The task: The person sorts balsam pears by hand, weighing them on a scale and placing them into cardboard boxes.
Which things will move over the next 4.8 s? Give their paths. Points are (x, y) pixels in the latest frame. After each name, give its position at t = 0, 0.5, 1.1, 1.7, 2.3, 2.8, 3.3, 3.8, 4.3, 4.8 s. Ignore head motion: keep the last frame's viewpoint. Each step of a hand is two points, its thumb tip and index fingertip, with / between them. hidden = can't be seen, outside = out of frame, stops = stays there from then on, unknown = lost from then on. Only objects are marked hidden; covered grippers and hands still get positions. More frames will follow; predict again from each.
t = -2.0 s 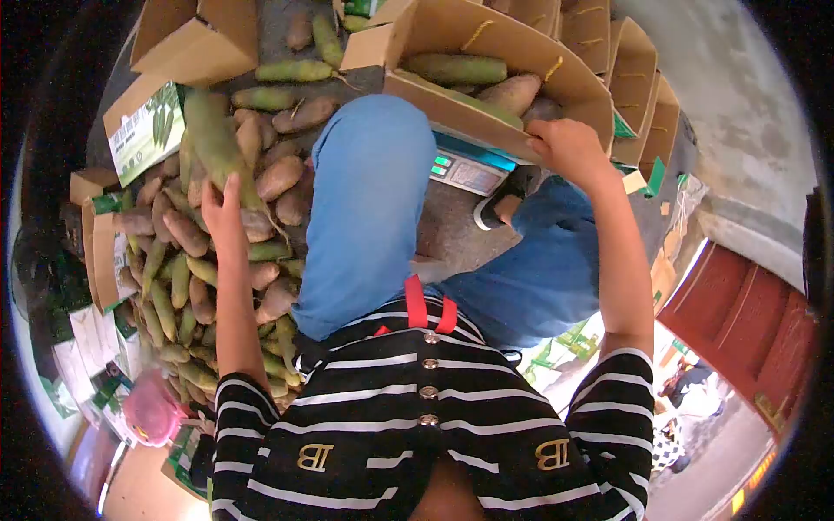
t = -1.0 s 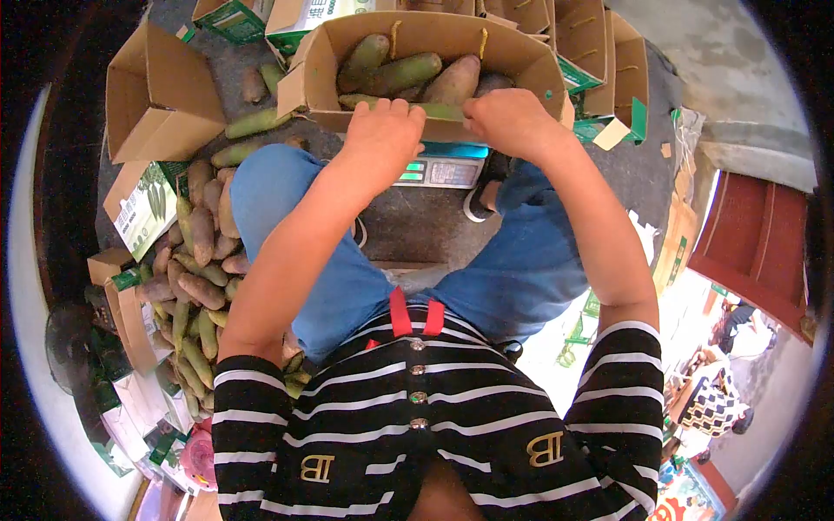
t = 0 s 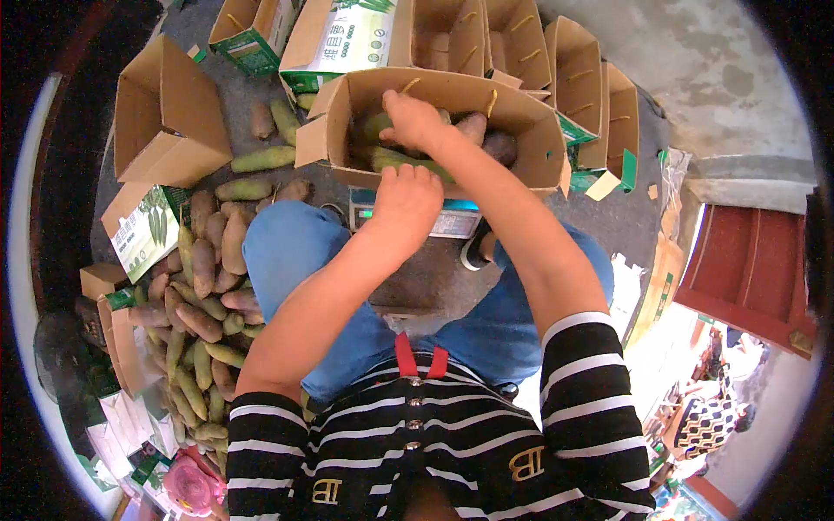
cardboard box with yellow rope handles: (440, 130) (438, 140) (446, 141) (437, 145) (448, 153) (451, 147) (447, 150) (502, 163) (621, 315) (608, 387)
green radish: (374, 126) (415, 118) (415, 118) (415, 118) (415, 118) (415, 118) (415, 118) (415, 118) (415, 118) hidden
green radish: (440, 119) (426, 145) (426, 145) (426, 145) (426, 145) (426, 145) (426, 145) (426, 145) (426, 145) hidden
left hand: (422, 199)/(422, 190) (407, 182)/(400, 162) (407, 187)/(404, 169) (411, 175)/(410, 173) (417, 155)/(426, 127) (338, 97)/(316, 94) (333, 109)/(316, 115) (398, 92)/(381, 90) (606, 271)/(600, 264) (509, 183)/(495, 176)
right hand: (387, 133)/(391, 106) (473, 155)/(474, 134) (573, 222)/(561, 226) (552, 254)/(535, 255) (583, 224)/(577, 221) (554, 148)/(563, 150) (545, 144)/(554, 154) (576, 187)/(583, 187) (590, 368)/(588, 372) (538, 417)/(536, 414)

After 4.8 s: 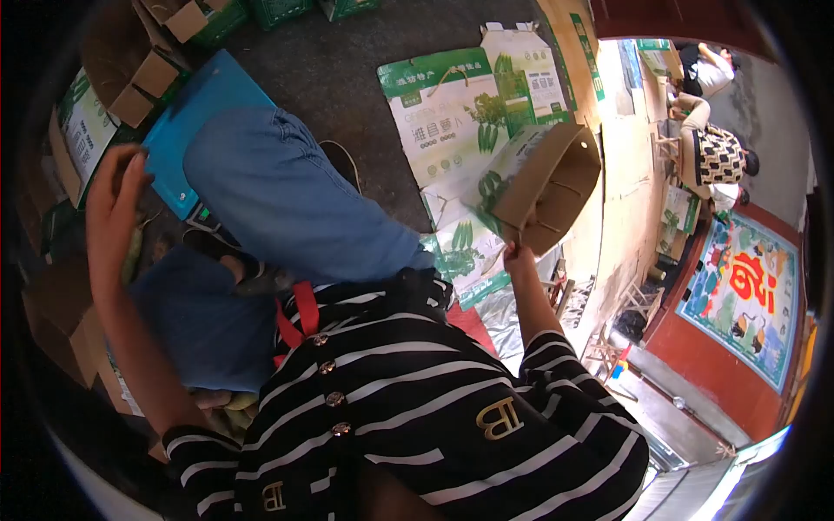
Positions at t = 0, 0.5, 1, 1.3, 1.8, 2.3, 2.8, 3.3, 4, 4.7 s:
cardboard box with yellow rope handles: (542, 186) (485, 245) stops
cardboard box with yellow rope handles: (349, 7) (349, 7) outside outside (396, 46) (410, 68) (415, 72) (415, 47) (178, 127) (119, 140)
left hand: (137, 156)/(140, 155) (140, 193)/(140, 190) (162, 198)/(150, 187) (173, 189)/(159, 175) (167, 187)/(155, 173) (168, 194)/(157, 182) (169, 195)/(156, 183) (144, 193)/(131, 182) (33, 246)/(26, 243) (32, 252)/(26, 250)
right hand: (521, 240)/(516, 239) (508, 238)/(496, 239) outside outside (455, 140)/(463, 134) (480, 137)/(505, 116) (498, 131)/(502, 136) (518, 106)/(519, 111) (238, 14)/(255, 14) (235, 18)/(248, 19)

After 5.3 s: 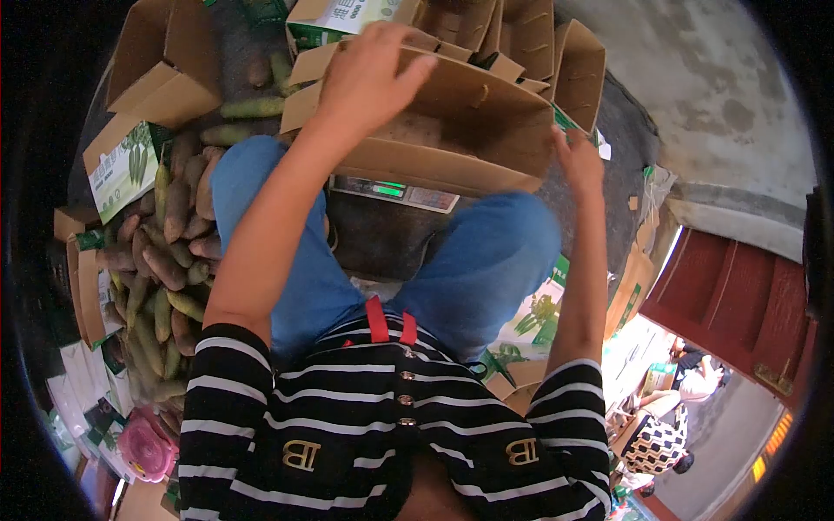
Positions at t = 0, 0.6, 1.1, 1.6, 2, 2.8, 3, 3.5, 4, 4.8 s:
cardboard box with yellow rope handles: (437, 124) (429, 115) (437, 107) (428, 110) (425, 106) (374, 131) (374, 131) (397, 109) (439, 111) (636, 171)
reddish-brown radish: hidden hidden hidden hidden (227, 337) (227, 337) (227, 337) (249, 330) (253, 327) (274, 139)
left hand: (428, 61)/(410, 33) (423, 154)/(421, 152) (423, 152)/(424, 148) (423, 163)/(430, 148) (423, 165)/(424, 152) (274, 189)/(259, 147) (183, 248)/(167, 235) (268, 338)/(248, 318) (260, 315)/(256, 303) (243, 169)/(183, 138)

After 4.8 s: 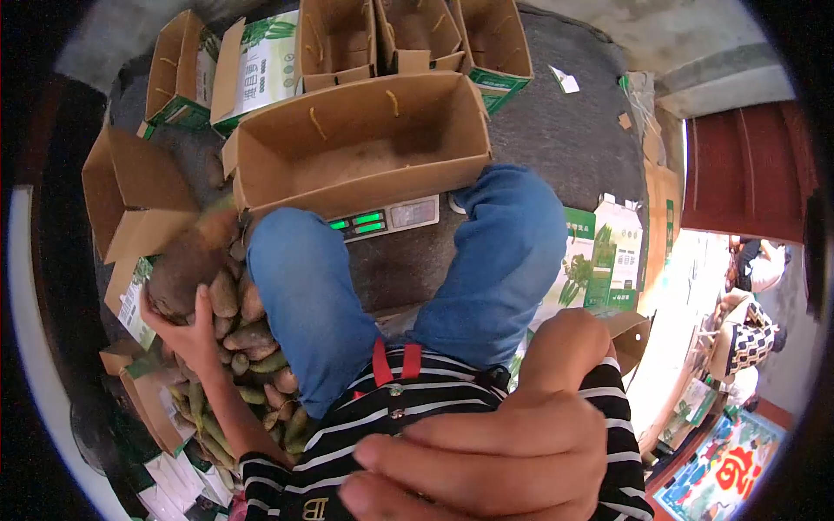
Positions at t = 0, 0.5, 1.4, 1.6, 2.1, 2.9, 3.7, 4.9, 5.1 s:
cardboard box with yellow rope handles: (358, 146) (385, 131) (386, 127) (368, 138) (338, 153) (322, 150) (319, 149) (326, 135) (331, 146)
reddish-brown radish: (190, 264) (216, 159) (357, 151) (367, 154) (358, 176) hidden hidden hidden hidden
reddish-brown radish: (244, 419) (244, 419) (244, 419) (244, 419) (244, 419) (244, 419) (251, 414) (354, 131) (370, 149)
left hand: (198, 285)/(149, 281) (200, 191)/(131, 155) (342, 173)/(356, 126) (357, 170)/(363, 135) (208, 267)/(199, 256) (305, 394)/(296, 393) (260, 420)/(253, 432) (247, 226)/(211, 200) (257, 312)/(239, 301)
right hand: outside (397, 190)/(399, 170) (384, 185)/(381, 184) (385, 183)/(381, 184) (384, 191)/(376, 182) (372, 197)/(365, 180) (375, 195)/(359, 184) (374, 199)/(370, 183) (374, 197)/(368, 179)

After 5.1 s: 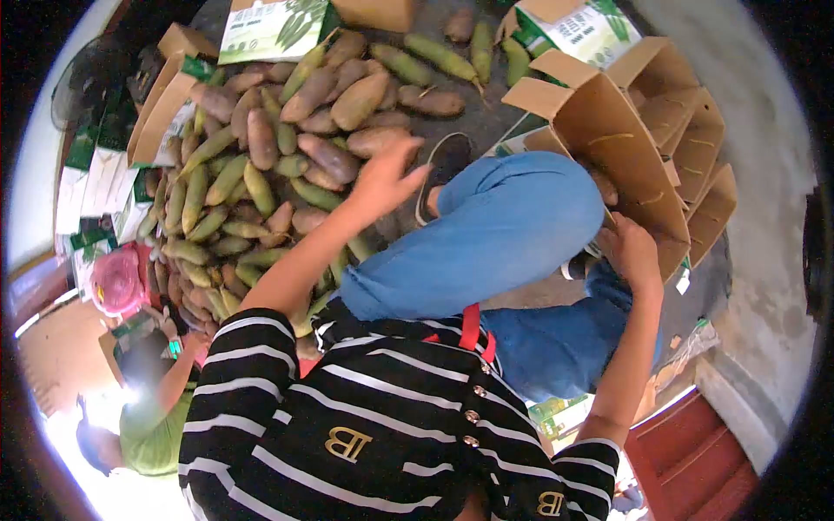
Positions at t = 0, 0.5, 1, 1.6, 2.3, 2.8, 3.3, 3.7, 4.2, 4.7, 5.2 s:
green radish: (252, 277) (252, 277) (248, 277) (382, 69) (548, 147) (599, 183) (599, 183) (599, 183) hidden hidden hidden
green radish: (301, 293) (301, 293) (301, 293) (301, 293) (301, 293) (313, 282) (528, 77) (590, 150) stops
green radish: hidden hidden hidden hidden (267, 277) (267, 277) (267, 277) (267, 277) (267, 277) (267, 277) (277, 254)
left hand: (425, 173)/(419, 143) (286, 295)/(274, 278) (287, 288)/(264, 283) (382, 82)/(354, 49) (310, 266)/(296, 248) (313, 264)/(316, 275) (541, 149)/(524, 72) (507, 140)/(509, 102) (268, 248)/(259, 239) (249, 278)/(228, 282) (276, 262)/(265, 271)

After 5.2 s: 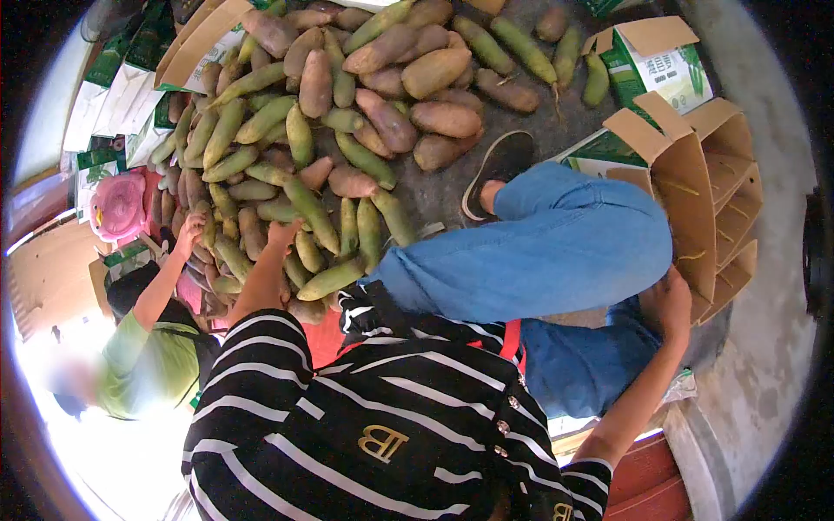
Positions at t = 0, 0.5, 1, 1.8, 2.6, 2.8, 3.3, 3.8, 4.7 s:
green radish: (310, 212) (331, 202) (523, 82) (673, 251) (673, 251) hidden hidden hidden hidden
green radish: (268, 175) (268, 175) (268, 175) (268, 175) (268, 175) (268, 175) (270, 176) (308, 162) (660, 212)
left hand: (301, 218)/(285, 224) (346, 217)/(325, 208) (543, 141)/(514, 77) (408, 190)/(404, 160) (326, 221)/(323, 203) (298, 200)/(296, 191) (294, 195)/(299, 181) (337, 165)/(342, 159) (577, 156)/(563, 113)

